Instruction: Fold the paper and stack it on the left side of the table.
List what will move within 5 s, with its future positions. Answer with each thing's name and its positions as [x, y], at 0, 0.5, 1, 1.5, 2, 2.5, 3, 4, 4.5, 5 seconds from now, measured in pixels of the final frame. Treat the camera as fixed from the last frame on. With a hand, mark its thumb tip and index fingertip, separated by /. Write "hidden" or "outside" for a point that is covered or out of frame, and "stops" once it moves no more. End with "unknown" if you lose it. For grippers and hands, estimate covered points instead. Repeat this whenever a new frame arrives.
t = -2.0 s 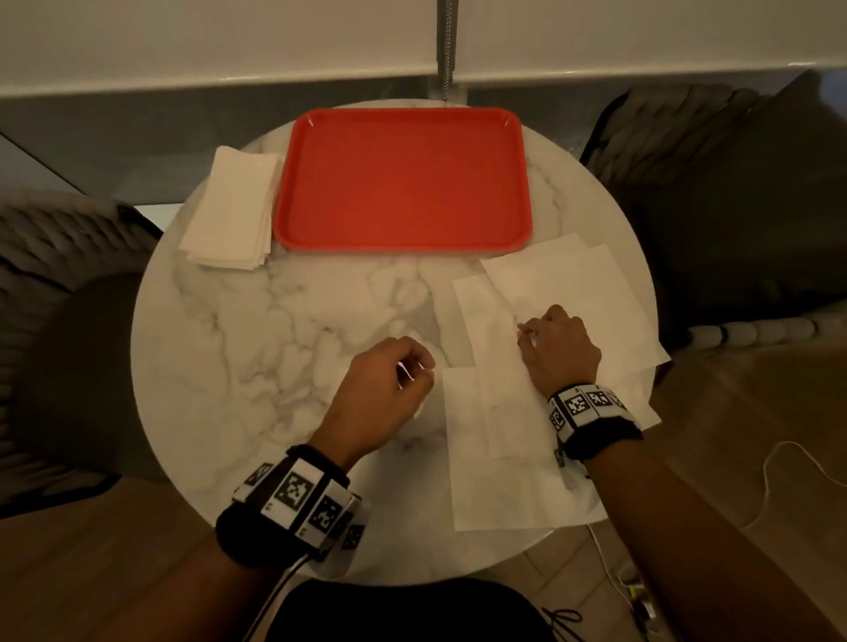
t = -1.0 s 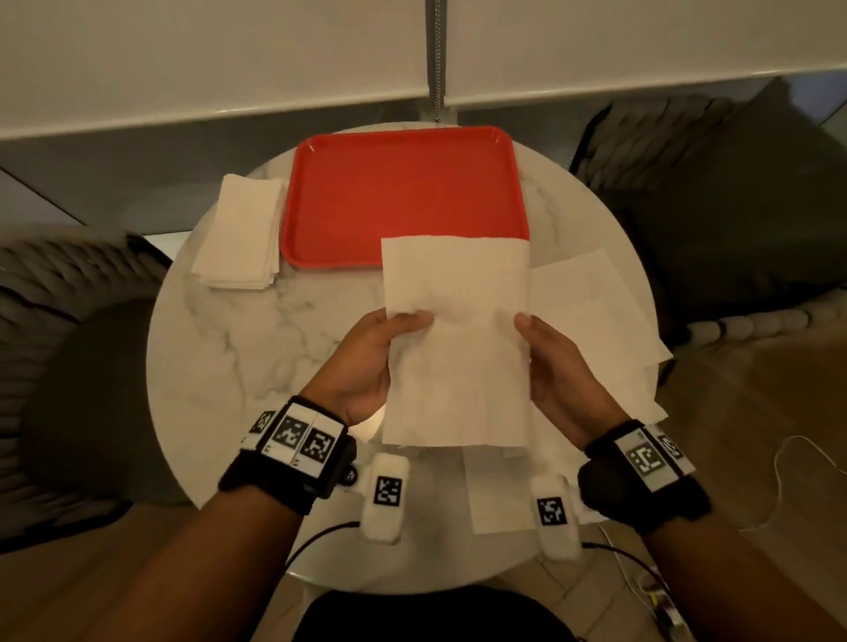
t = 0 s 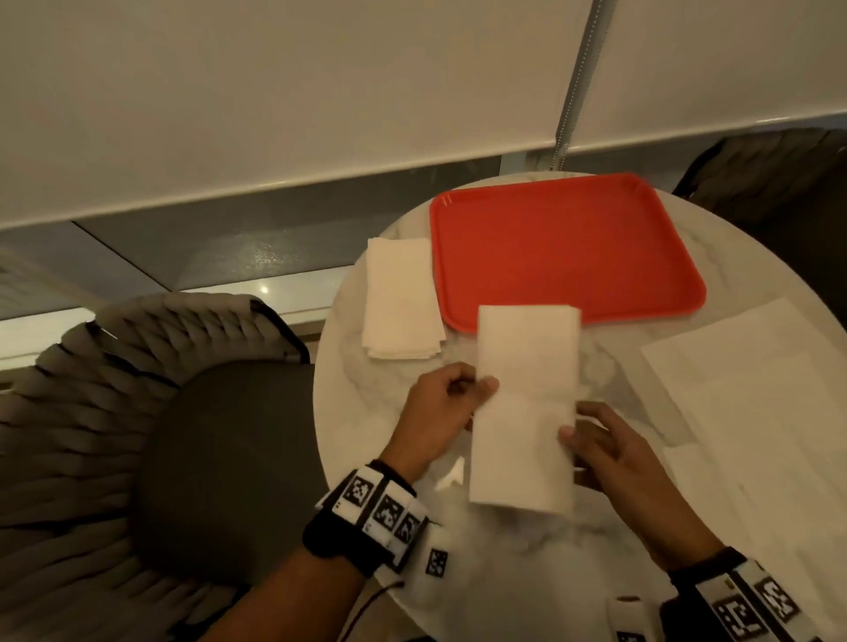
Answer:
white paper napkin: [525, 404] [405, 296] [401, 296] [401, 296] [401, 296] [401, 296] [401, 296] hidden hidden hidden
white paper napkin: [735, 529] [735, 529] [735, 529] [678, 530] [697, 494] [704, 507] [571, 439] [402, 297] stops
white paper napkin: hidden hidden [790, 446] [790, 446] [790, 446] [790, 446] [790, 446] [790, 446] [782, 447] [834, 481]
left hand: [493, 379]/[487, 390] [386, 277]/[376, 281] [471, 337]/[465, 338] [746, 502]/[730, 505] [747, 478]/[742, 453] [813, 494]/[783, 500] [558, 412]/[554, 426] [429, 316]/[420, 310] [677, 456]/[682, 454] [817, 455]/[759, 466]
right hand: [567, 429]/[558, 408] [686, 620]/[712, 571] [699, 579]/[691, 542] [754, 582]/[753, 541] outside/[800, 483] [808, 480]/[744, 478] [616, 436]/[594, 415] [776, 461]/[782, 427] [788, 470]/[784, 471] outside

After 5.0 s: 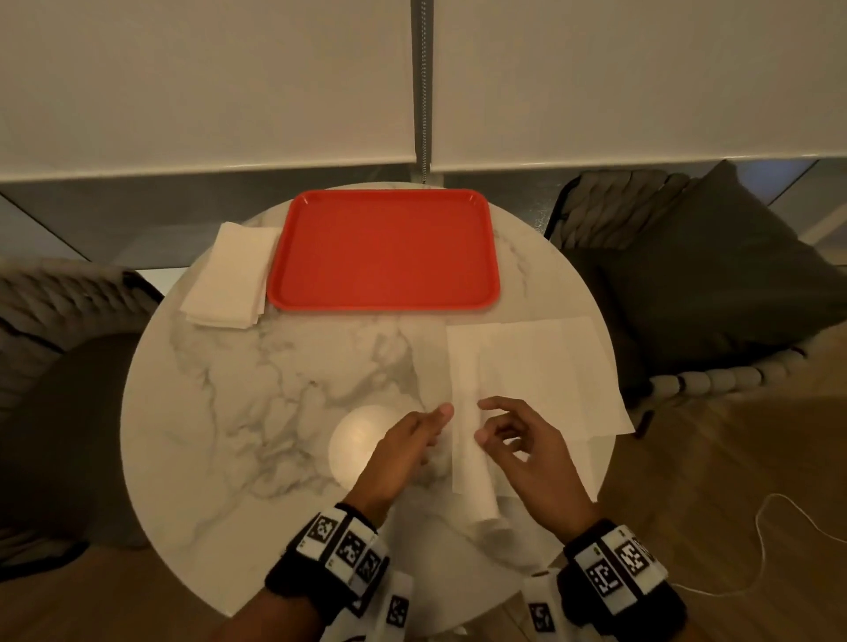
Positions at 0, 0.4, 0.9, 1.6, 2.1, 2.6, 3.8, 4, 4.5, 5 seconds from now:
white paper napkin: [492, 437] [474, 454] [438, 434] [288, 421] [232, 407] [235, 414] [224, 264] [235, 267] stops
left hand: [450, 404]/[450, 424] [456, 422]/[469, 408] [400, 408]/[394, 383] [239, 390]/[234, 375] [195, 361]/[193, 343] [216, 370]/[211, 352] [206, 248]/[210, 257] [215, 248]/[217, 253] [225, 254]/[216, 251] [471, 359]/[459, 366]
right hand: [481, 433]/[480, 409] [504, 403]/[494, 387] [478, 429]/[488, 389] [307, 430]/[333, 382] [242, 436]/[325, 363] [228, 445]/[316, 353] [362, 345]/[366, 324] [428, 372]/[427, 348] [487, 423]/[506, 400] [508, 391]/[507, 390]

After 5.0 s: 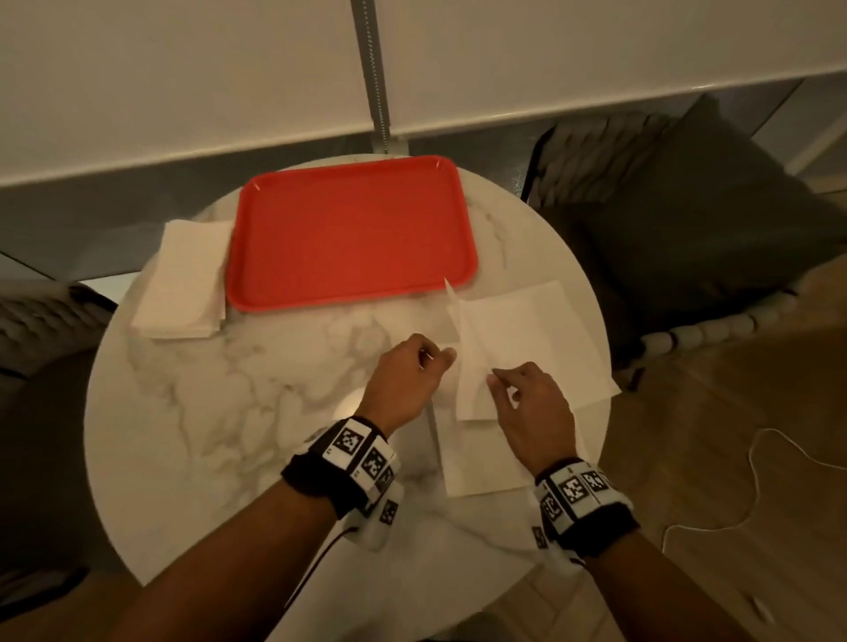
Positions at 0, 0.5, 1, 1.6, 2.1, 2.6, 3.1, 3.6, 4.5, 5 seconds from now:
white paper napkin: [527, 351] [451, 351] [400, 365] [271, 375] [184, 267] stops
white paper napkin: [492, 434] [492, 434] [492, 434] [492, 434] [492, 434] [492, 434] [432, 441] [374, 424] [408, 398] [211, 319]
left hand: [450, 346]/[439, 353] [441, 338]/[451, 333] [360, 351]/[350, 332] [214, 337]/[223, 341] [147, 239]/[154, 247] [169, 264]/[157, 249] [409, 399]/[408, 409] [348, 382]/[381, 370] [380, 366]/[386, 366] [164, 284]/[171, 292]
right hand: [493, 374]/[492, 372] [499, 358]/[506, 339] [452, 358]/[444, 348] [252, 361]/[261, 332] [348, 397]/[336, 370] [422, 467]/[419, 443] [394, 454]/[400, 431] [469, 422]/[479, 395] [398, 373]/[395, 361] [422, 356]/[426, 338]

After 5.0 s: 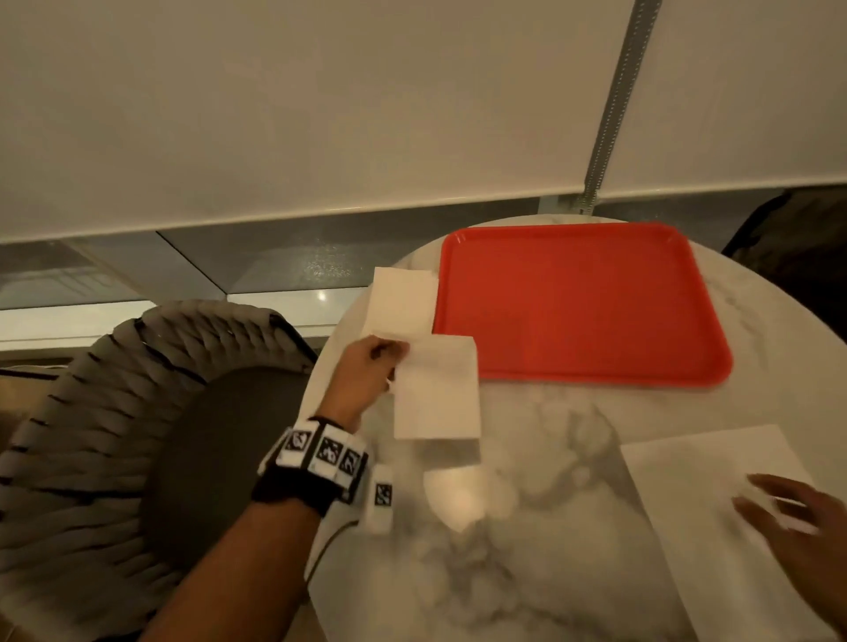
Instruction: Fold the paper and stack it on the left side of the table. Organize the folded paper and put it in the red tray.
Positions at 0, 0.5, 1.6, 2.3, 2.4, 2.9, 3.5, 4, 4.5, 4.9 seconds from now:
white paper napkin: [435, 387] [401, 332] [414, 337] [414, 337] [414, 337] hidden hidden hidden hidden hidden
white paper napkin: [741, 529] [741, 529] [763, 578] [726, 586] [681, 552] [414, 319] [410, 334] hidden hidden hidden
stack of folded white napkins: [398, 319] [398, 319] [398, 319] [398, 319] [398, 319] [398, 319] [407, 335] [409, 325] [572, 503] outside
left hand: [407, 348]/[411, 356] [379, 303]/[368, 308] [796, 554]/[761, 518] [726, 533]/[745, 545] [652, 512]/[656, 518] [397, 304]/[397, 309] [405, 305]/[368, 313] [412, 317]/[399, 310] [579, 504]/[547, 450] outside/[583, 641]

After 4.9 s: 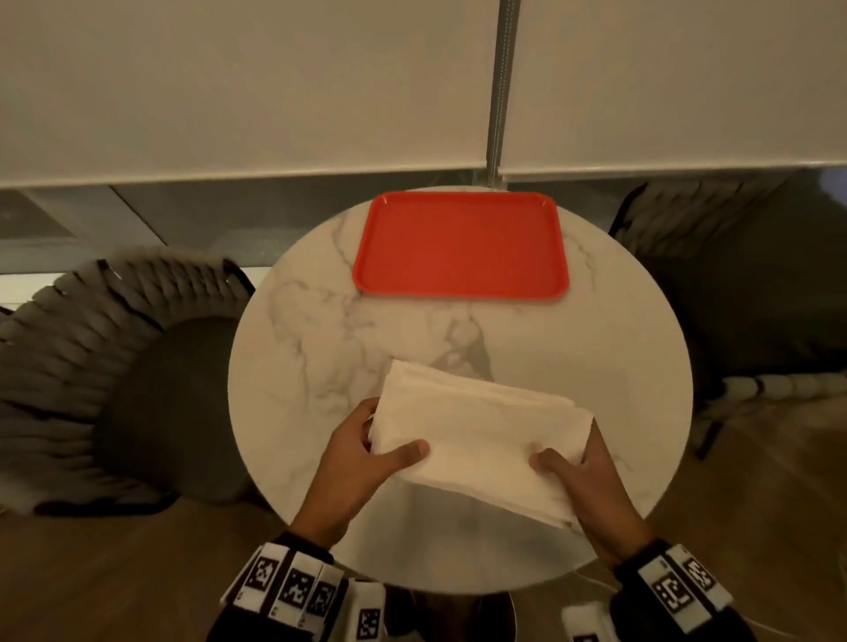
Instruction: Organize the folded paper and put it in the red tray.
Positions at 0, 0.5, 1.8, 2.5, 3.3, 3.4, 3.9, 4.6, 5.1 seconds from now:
stack of folded white napkins: [480, 441] [460, 505] [479, 474] [477, 462] [466, 503] [467, 501] [479, 470] [494, 449] [469, 430]
left hand: [427, 443]/[401, 396] [399, 521]/[394, 493] [459, 530]/[433, 436] [458, 519]/[458, 490] [418, 415]/[437, 422] [422, 414]/[439, 421] [441, 403]/[453, 404] [426, 377]/[465, 385] [408, 340]/[439, 363]
right hand: [522, 452]/[550, 403] [500, 537]/[526, 490] [485, 510]/[516, 442] [467, 514]/[484, 474] [453, 485]/[482, 447] [453, 484]/[483, 448] [471, 472]/[499, 423] [496, 439]/[511, 389] [473, 429]/[486, 377]

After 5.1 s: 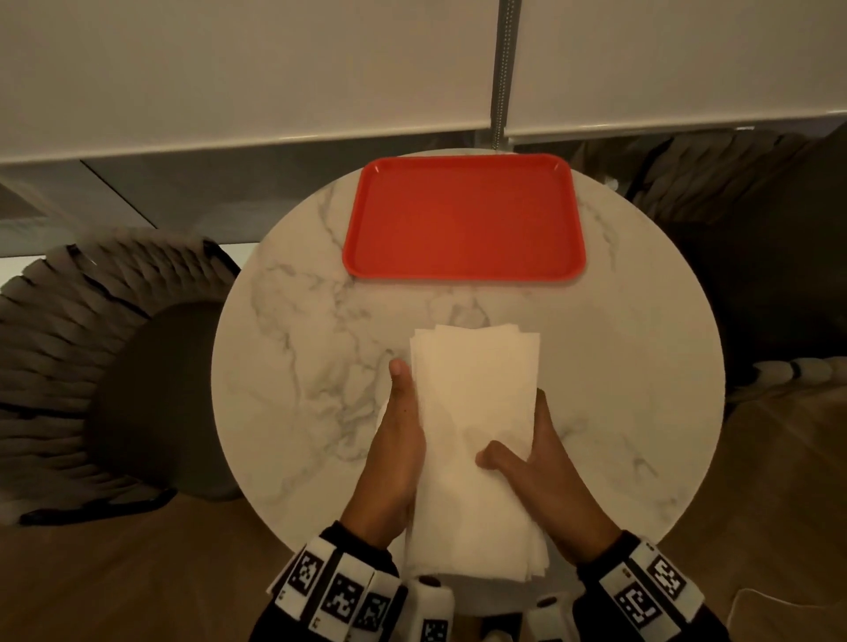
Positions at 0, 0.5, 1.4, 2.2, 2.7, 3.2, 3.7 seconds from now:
stack of folded white napkins: [476, 450] [377, 335] [394, 273] [383, 213] [382, 215] [391, 190] [396, 199]
stack of folded white napkins: hidden hidden hidden [474, 206] [472, 207] [461, 203] [453, 197]
left hand: [402, 354]/[441, 370] [353, 287]/[389, 295] [394, 245]/[413, 233] [369, 202]/[383, 200] [368, 198]/[380, 204] [387, 200]/[378, 158] [397, 252]/[419, 215]
right hand: [482, 456]/[497, 390] [384, 335]/[412, 304] [406, 269]/[397, 266] [483, 204]/[485, 187] [443, 212]/[468, 201] [436, 233]/[483, 184] [445, 247]/[461, 189]

